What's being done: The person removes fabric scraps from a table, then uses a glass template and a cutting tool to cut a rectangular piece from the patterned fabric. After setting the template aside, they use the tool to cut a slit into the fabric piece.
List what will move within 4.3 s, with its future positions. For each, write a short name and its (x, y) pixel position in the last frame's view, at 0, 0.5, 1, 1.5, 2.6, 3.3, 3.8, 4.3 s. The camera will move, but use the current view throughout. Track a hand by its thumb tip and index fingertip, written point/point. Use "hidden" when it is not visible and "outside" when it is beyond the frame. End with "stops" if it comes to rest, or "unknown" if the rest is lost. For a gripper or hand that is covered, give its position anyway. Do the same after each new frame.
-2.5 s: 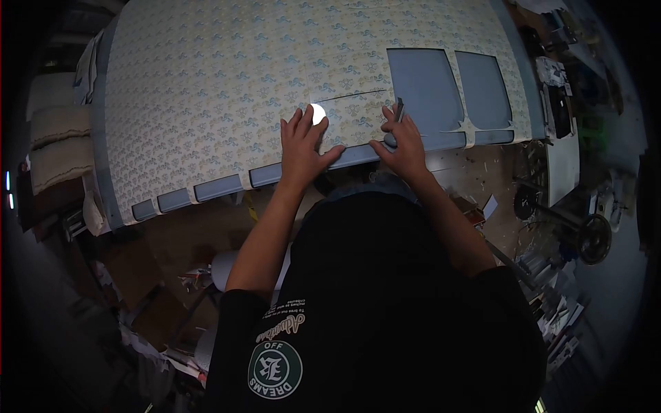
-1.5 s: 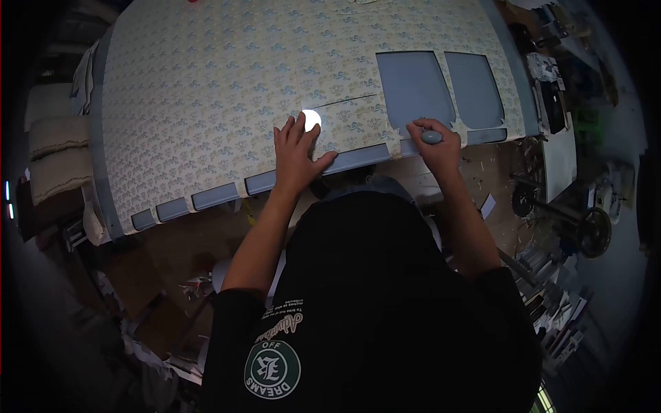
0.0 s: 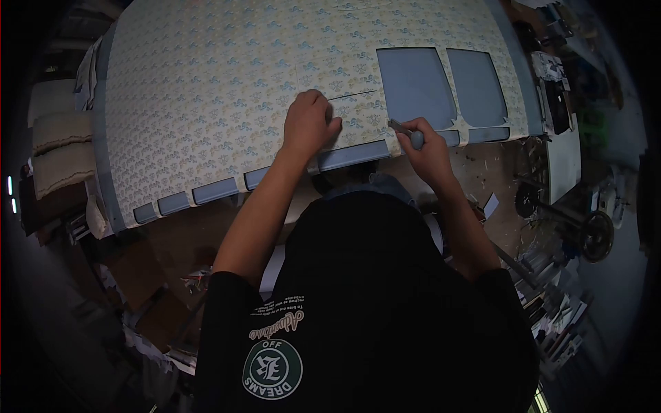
grey-handled cutting knife: (406, 132) (403, 135) (394, 138) (393, 138) (400, 128) (401, 130) (401, 135) (398, 137)
left hand: (338, 125)/(327, 111) (357, 118)/(341, 78) (360, 121)/(341, 77) (360, 121)/(341, 75) (356, 120)/(342, 68) stops
right hand: (400, 135)/(406, 127) (397, 137)/(402, 130) (391, 142)/(395, 133) (389, 142)/(393, 135) (400, 132)/(400, 126) (396, 135)/(394, 129) (394, 135)/(403, 131) (391, 137)/(400, 135)

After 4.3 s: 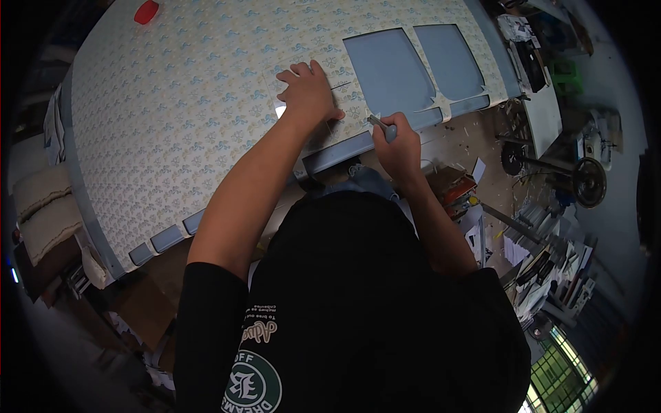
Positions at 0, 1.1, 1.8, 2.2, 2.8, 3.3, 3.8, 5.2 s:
grey-handled cutting knife: (382, 126) (364, 85) (338, 46) (344, 37) (268, 59) (270, 59) (269, 56) (251, 62)
left hand: (339, 117)/(310, 66) (342, 115)/(309, 62) (335, 115)/(308, 63) (332, 115)/(310, 62) (326, 119)/(309, 65) (328, 118)/(307, 64) (313, 99)/(298, 83) (328, 126)/(299, 110)
right hand: (375, 127)/(384, 123) (358, 88)/(365, 80) (332, 48)/(339, 42) (343, 40)/(343, 32) (271, 63)/(264, 58) (272, 65)/(269, 59) (271, 63)/(265, 58) (260, 63)/(255, 64)

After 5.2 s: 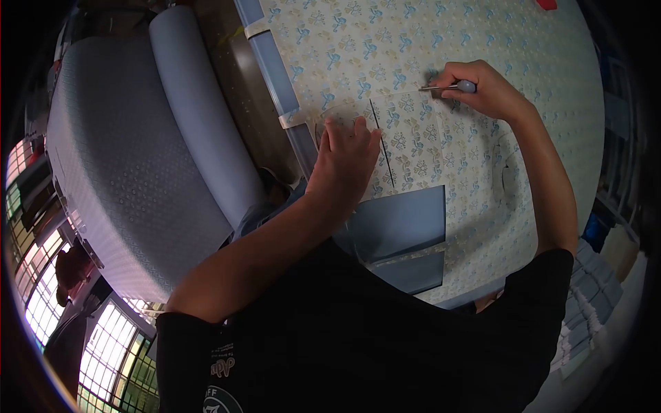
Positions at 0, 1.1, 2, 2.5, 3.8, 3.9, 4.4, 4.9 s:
grey-handled cutting knife: (449, 88) (331, 98) (440, 155) (359, 213) (334, 194) (332, 191) (321, 169) (316, 151)
left hand: (349, 161)/(374, 130) (353, 165)/(371, 130) (358, 165)/(369, 127) (345, 165)/(372, 128) (361, 137)/(372, 125) (359, 132)/(368, 125) (334, 123)/(351, 115) (331, 118)/(353, 113)
right hand: (445, 97)/(445, 92) (335, 111)/(332, 102) (426, 155)/(431, 150) (349, 216)/(353, 209) (326, 192)/(336, 190) (325, 191)/(334, 188) (314, 169)/(323, 167) (310, 144)/(321, 146)

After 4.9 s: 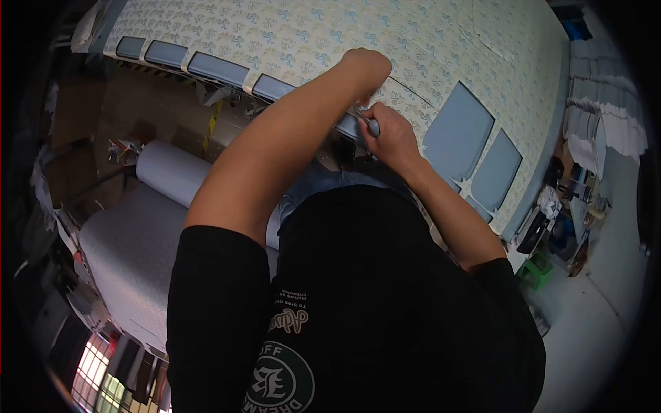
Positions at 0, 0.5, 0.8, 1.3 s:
grey-handled cutting knife: (367, 121) (359, 114) (372, 109) (373, 101)
left hand: (354, 98)/(363, 84) (357, 98)/(367, 83) (351, 93)/(358, 85) (363, 79)/(362, 78)
right hand: (359, 120)/(367, 115) (353, 114)/(362, 110) (365, 112)/(372, 103) (370, 107)/(367, 96)

